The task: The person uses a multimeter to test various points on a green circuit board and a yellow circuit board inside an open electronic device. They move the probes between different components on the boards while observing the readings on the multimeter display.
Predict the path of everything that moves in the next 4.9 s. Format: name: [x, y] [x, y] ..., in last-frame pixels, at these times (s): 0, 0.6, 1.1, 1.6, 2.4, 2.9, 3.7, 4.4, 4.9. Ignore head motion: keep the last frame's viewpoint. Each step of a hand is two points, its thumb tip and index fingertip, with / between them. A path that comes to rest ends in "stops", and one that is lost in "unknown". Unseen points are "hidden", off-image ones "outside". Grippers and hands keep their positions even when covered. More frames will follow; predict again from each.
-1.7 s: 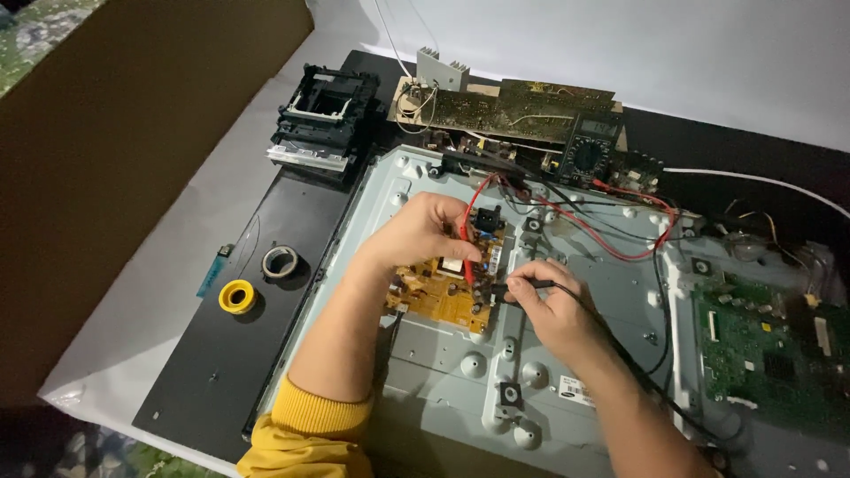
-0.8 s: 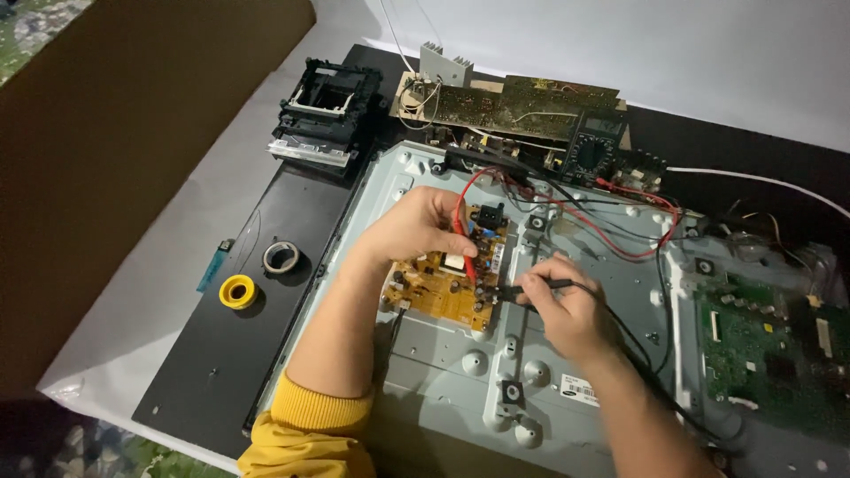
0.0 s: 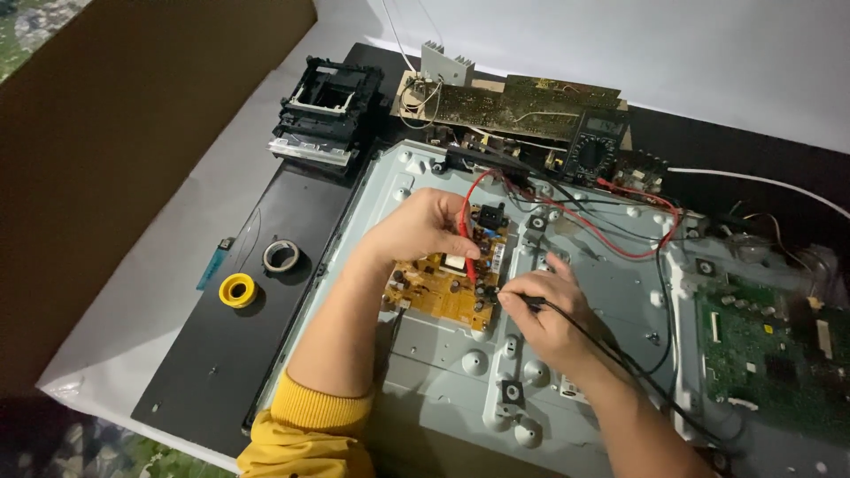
black multimeter probe: [519, 297] [515, 300] [507, 306] [509, 303] [502, 305] [504, 300] stops
right hand: [502, 290]/[506, 303] [495, 291]/[498, 300] [487, 298]/[490, 307] [488, 296]/[491, 305] [484, 301]/[486, 304] [485, 296]/[486, 296] [493, 293]/[495, 299] [497, 290]/[499, 294] [488, 293]/[493, 297]

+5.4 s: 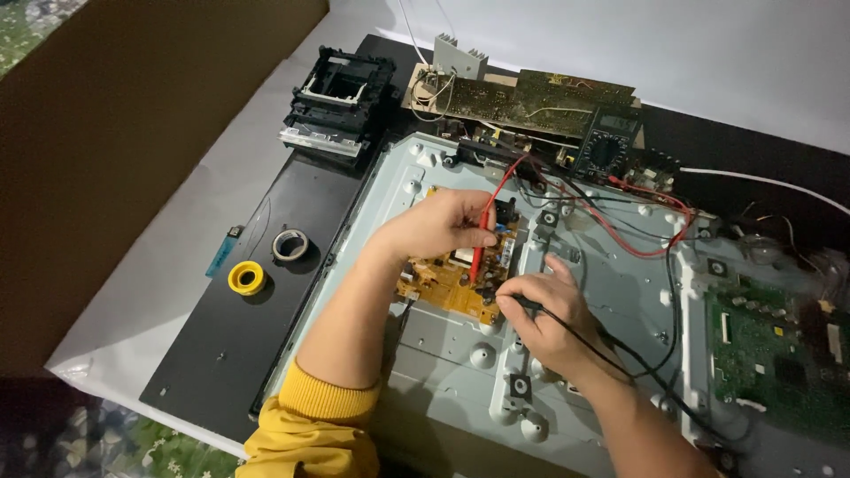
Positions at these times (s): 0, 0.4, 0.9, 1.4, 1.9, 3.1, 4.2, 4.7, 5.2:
left hand: [492, 242]/[487, 231] [493, 243]/[486, 232] [496, 246]/[489, 231] [494, 242]/[504, 225] [496, 251]/[496, 231] [501, 250]/[493, 232] [501, 253]/[496, 235] [489, 264]/[486, 241] [481, 264]/[480, 241]

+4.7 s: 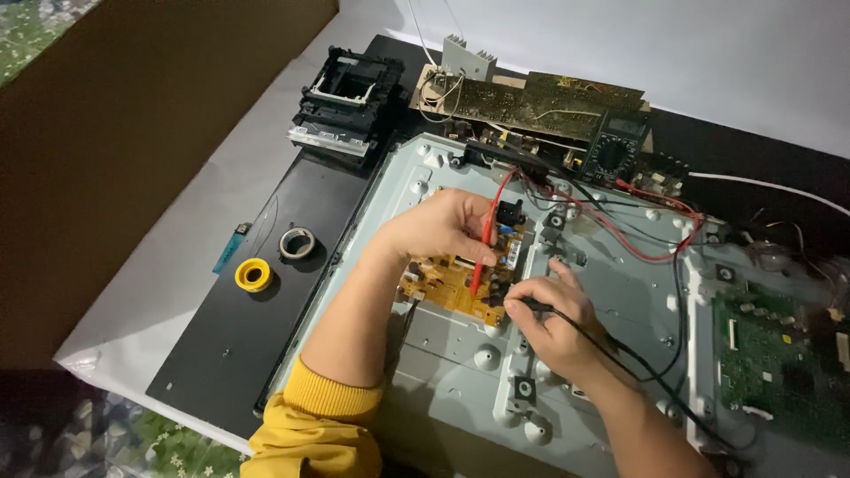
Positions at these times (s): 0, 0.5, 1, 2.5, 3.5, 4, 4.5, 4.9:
red multimeter probe: [482, 259] [477, 259] [478, 257] [478, 257] [479, 258] [477, 248] [460, 249] [463, 247]
left hand: [495, 265]/[493, 243] [488, 265]/[487, 242] [489, 263]/[486, 241] [490, 264]/[486, 239] [490, 268]/[486, 241] [487, 256]/[484, 234] [473, 252]/[471, 224] [475, 254]/[470, 227]

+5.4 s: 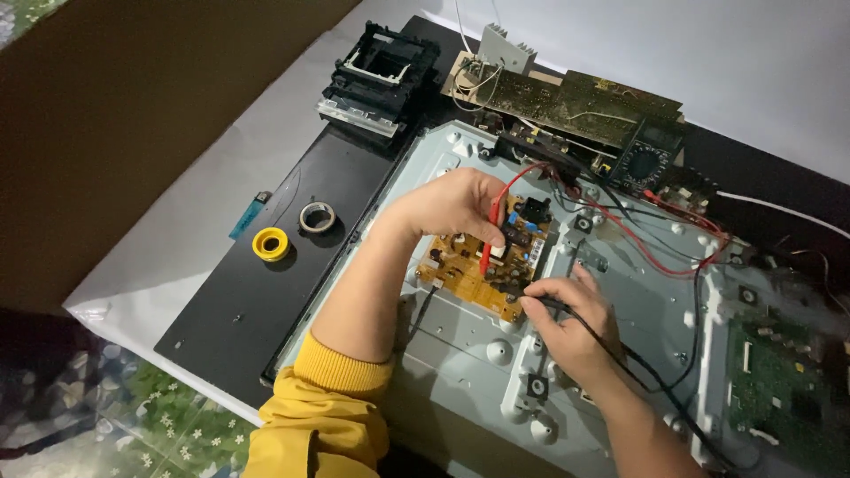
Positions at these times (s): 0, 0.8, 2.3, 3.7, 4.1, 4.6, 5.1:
black multimeter probe: [537, 297] [533, 297] [527, 298] stops
left hand: [503, 247]/[500, 220] [505, 248]/[491, 223] [505, 246]/[489, 220] [499, 250]/[503, 239] [488, 242]/[508, 209] stops
right hand: [521, 295]/[527, 292] [522, 297]/[526, 297] [515, 302]/[520, 298] [516, 302]/[520, 300] [513, 299]/[512, 297] stops

